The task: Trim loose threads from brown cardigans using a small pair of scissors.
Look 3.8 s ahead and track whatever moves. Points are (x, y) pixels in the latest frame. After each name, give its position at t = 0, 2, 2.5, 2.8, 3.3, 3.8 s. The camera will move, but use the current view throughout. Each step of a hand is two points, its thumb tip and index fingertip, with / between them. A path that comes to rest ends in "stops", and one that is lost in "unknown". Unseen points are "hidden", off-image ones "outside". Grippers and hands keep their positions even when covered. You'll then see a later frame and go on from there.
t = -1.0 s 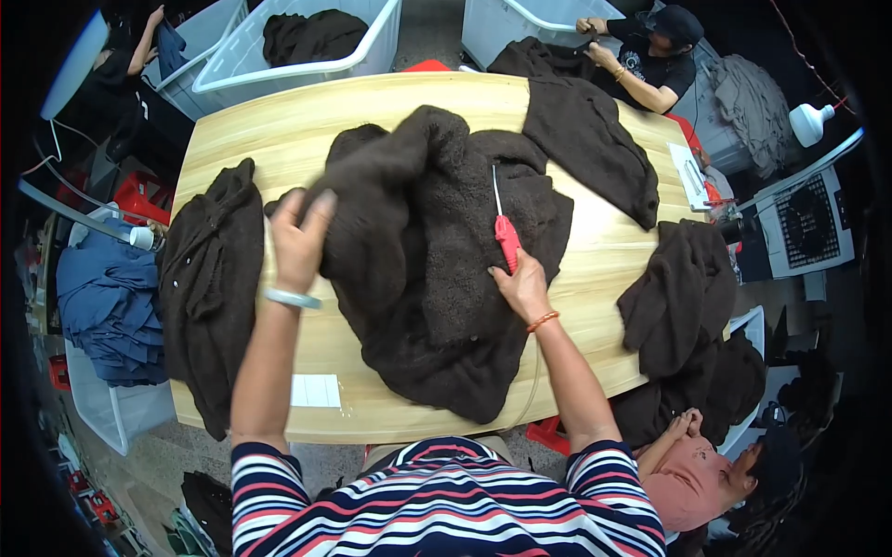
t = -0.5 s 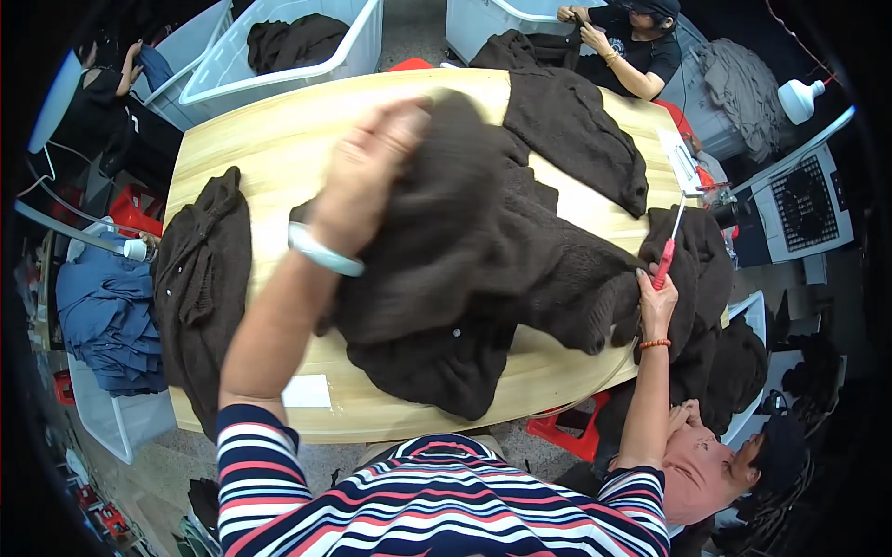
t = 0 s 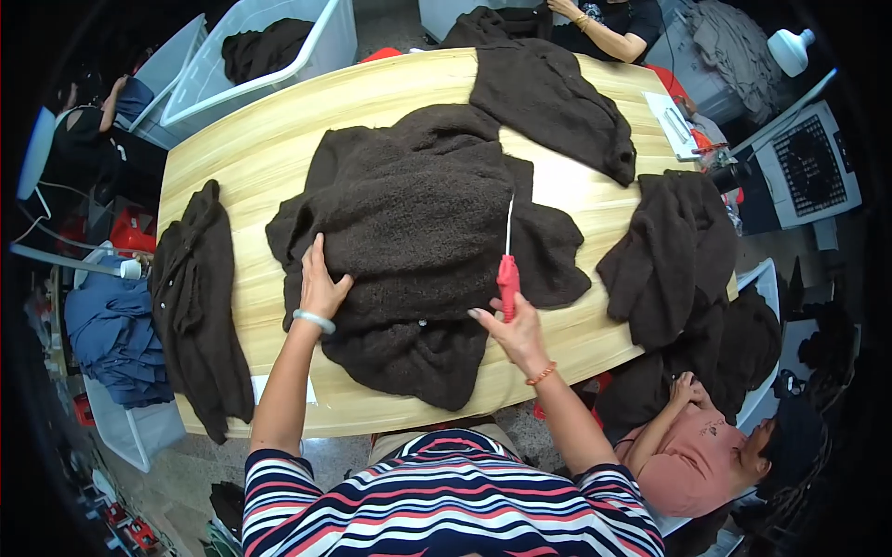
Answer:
red-handled tool with metal tip: (507, 276) (740, 281) (788, 249) (650, 232) (580, 281) (513, 347)
brown knit cardigan: (418, 237) (554, 256) (586, 294) (484, 277) (471, 279) (461, 271)
left hand: (351, 276)/(321, 235) (460, 264)/(471, 206) (344, 254)/(357, 227) (403, 276)/(424, 243) (454, 261)/(456, 248) (436, 276)/(442, 261)
right hand: (478, 310)/(498, 294) (681, 319)/(690, 284) (759, 281)/(759, 240) (627, 257)/(639, 255) (581, 302)/(591, 303) (529, 369)/(532, 357)

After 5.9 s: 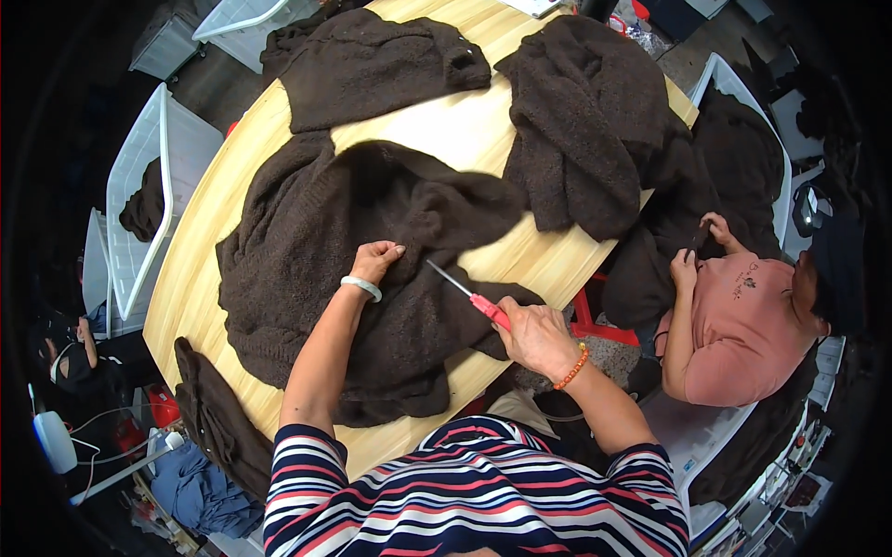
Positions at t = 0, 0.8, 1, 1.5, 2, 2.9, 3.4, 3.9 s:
red-handled tool with metal tip: (482, 302) (471, 310) (456, 326) (455, 342) (445, 370) (461, 337) (471, 356) (426, 319)
brown knit cardigan: (376, 265) (370, 273) (369, 276) (369, 276) (366, 284) (369, 284) (346, 296) (350, 280)
left hand: (401, 246)/(400, 255) (365, 280)/(358, 266) (370, 279)/(369, 276) (381, 305)/(378, 301) (366, 321)/(366, 321) (372, 310)/(373, 309) (401, 334)/(406, 334) (244, 317)/(256, 325)
right hand: (499, 325)/(508, 314) (489, 327)/(491, 313) (479, 342)/(484, 331) (481, 357)/(486, 343) (473, 379)/(477, 367) (485, 353)/(493, 341) (489, 372)/(488, 357) (440, 337)/(433, 322)

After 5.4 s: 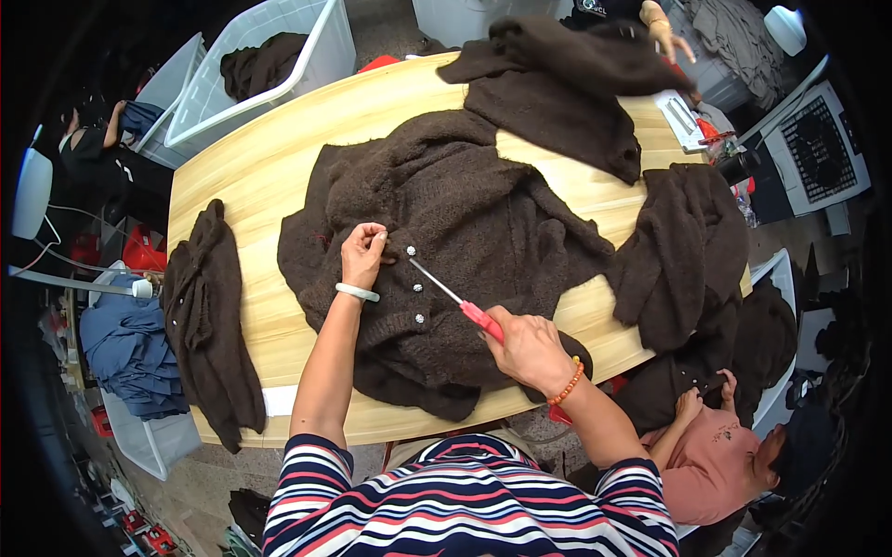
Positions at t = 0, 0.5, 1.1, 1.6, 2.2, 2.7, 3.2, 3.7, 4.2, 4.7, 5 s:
red-handled tool with metal tip: (472, 312) (475, 300) (465, 316) (479, 336) (487, 361) (482, 369) (479, 338) (459, 348) (484, 317) (478, 339) (554, 376)
brown knit cardigan: (460, 265) (443, 261) (451, 266) (451, 270) (452, 276) (455, 282) (447, 283) (441, 292) (405, 352) (662, 383) (793, 435)
left hand: (383, 232)/(382, 229) (413, 259)/(404, 234) (402, 257)/(399, 253) (415, 280)/(412, 270) (414, 319)/(413, 308) (412, 315)/(411, 309) (404, 271)/(391, 240) (356, 344)/(330, 308) (326, 323)/(319, 299) (458, 376)/(462, 351) (378, 326)/(363, 255)
right hand: (487, 333)/(494, 325) (485, 320)/(491, 311) (483, 335)/(494, 331) (496, 352)/(505, 348) (510, 373)/(516, 367) (502, 382)/(512, 377) (498, 354)/(502, 345) (470, 371)/(472, 342) (474, 352)/(466, 333) (492, 371)/(491, 345) (562, 394)/(559, 378)

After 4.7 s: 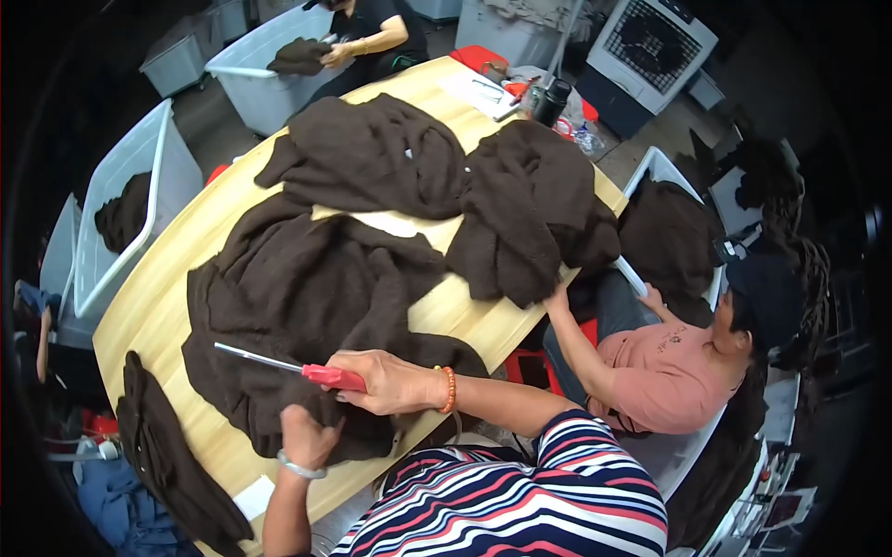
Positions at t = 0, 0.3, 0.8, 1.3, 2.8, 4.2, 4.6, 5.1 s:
red-handled tool with metal tip: (321, 373) (417, 379) hidden hidden (391, 341) (309, 350) (326, 368) (341, 393)
brown knit cardigan: (328, 341) (339, 333) (572, 284) (592, 146) (426, 249) (426, 249) hidden hidden
brown knit cardigan: hidden hidden (314, 265) (314, 265) (226, 343) (205, 330) (208, 331) (200, 342)
left hand: (341, 413)/(331, 391) (215, 382)/(187, 338) (484, 422)/(531, 376) (552, 157)/(547, 138) (316, 343)/(297, 301) (285, 350)/(273, 330) (286, 363)/(280, 337) (305, 415)/(291, 391)
right hand: (346, 395)/(335, 375) (434, 392)/(423, 379) (510, 267)/(511, 237) (608, 202)/(613, 198) (399, 356)/(392, 342) (323, 358)/(325, 350) (339, 379)/(344, 368) (359, 404)/(354, 392)

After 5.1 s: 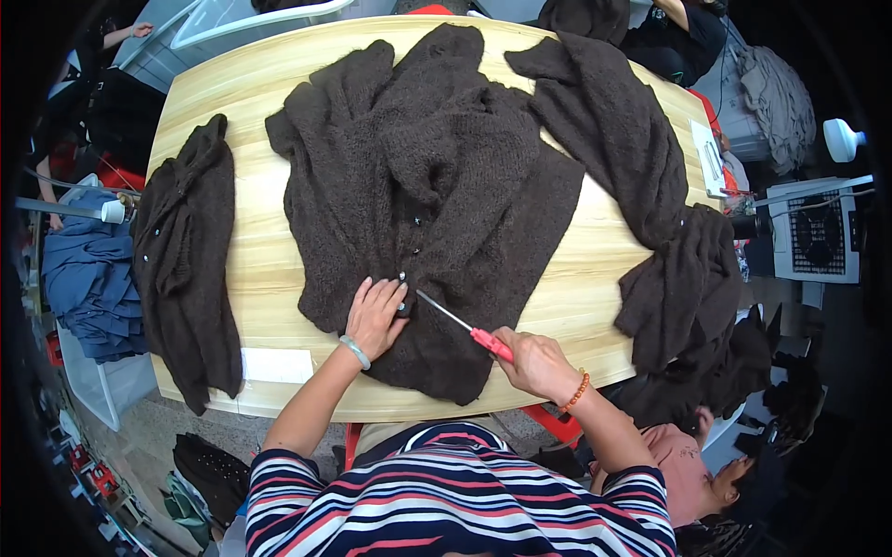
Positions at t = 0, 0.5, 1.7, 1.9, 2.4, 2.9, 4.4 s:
red-handled tool with metal tip: (484, 337) (518, 343) (476, 374) (501, 359) (490, 398) (507, 376) (542, 349)
brown knit cardigan: (425, 209) (422, 235) (450, 211) (468, 225) (441, 247) (437, 245) (338, 221)
left hand: (402, 318)/(407, 287) (417, 373)/(426, 358) (426, 312)/(426, 306) (415, 331)/(412, 315) (413, 340)/(413, 336) (424, 268)/(421, 258) (158, 251)/(162, 242)
right hand: (498, 360)/(498, 345) (531, 358)/(530, 347) (504, 386)/(507, 380) (513, 381)/(518, 374) (511, 414)/(513, 406) (521, 393)/(526, 389) (547, 364)/(550, 357)

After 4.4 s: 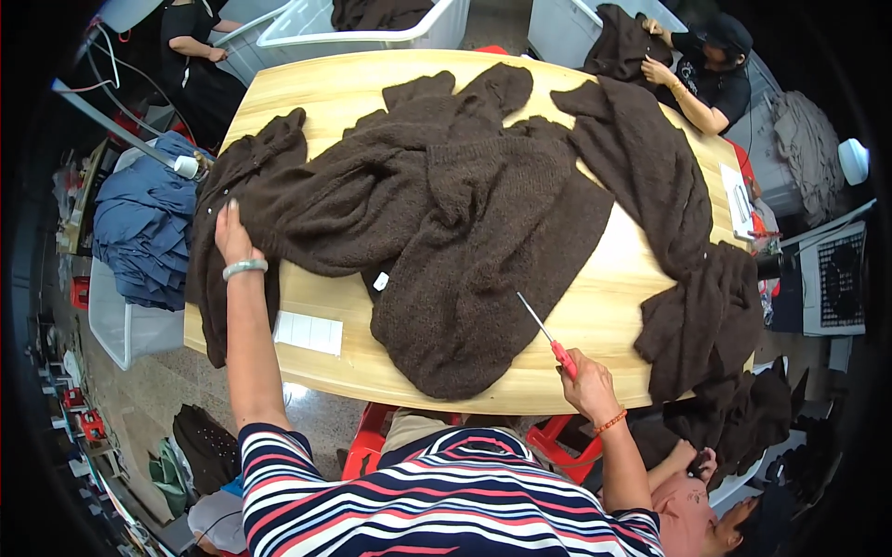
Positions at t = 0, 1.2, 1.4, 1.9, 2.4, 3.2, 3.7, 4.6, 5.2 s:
red-handled tool with metal tip: (560, 354) (622, 391) (636, 399) (600, 418) (600, 429) (644, 271) (590, 361) (581, 361) (564, 393)
brown knit cardigan: (397, 202) (630, 245) (629, 171) (550, 248) (549, 251) (535, 252) (544, 246) (524, 249) (522, 253)
left hand: (231, 199)/(234, 195) (498, 161)/(511, 156) outside (474, 306)/(462, 253) (528, 308)/(532, 295) (523, 360)/(518, 354) (527, 281)/(527, 282) (506, 305)/(503, 296) (498, 314)/(495, 307)
right hand: (564, 369)/(567, 362) (693, 388)/(676, 364) (657, 350)/(637, 341) (585, 420)/(596, 413) (593, 447)/(604, 441) (634, 278)/(641, 281) (585, 376)/(589, 356) (580, 376)/(584, 361) (568, 408)/(574, 397)

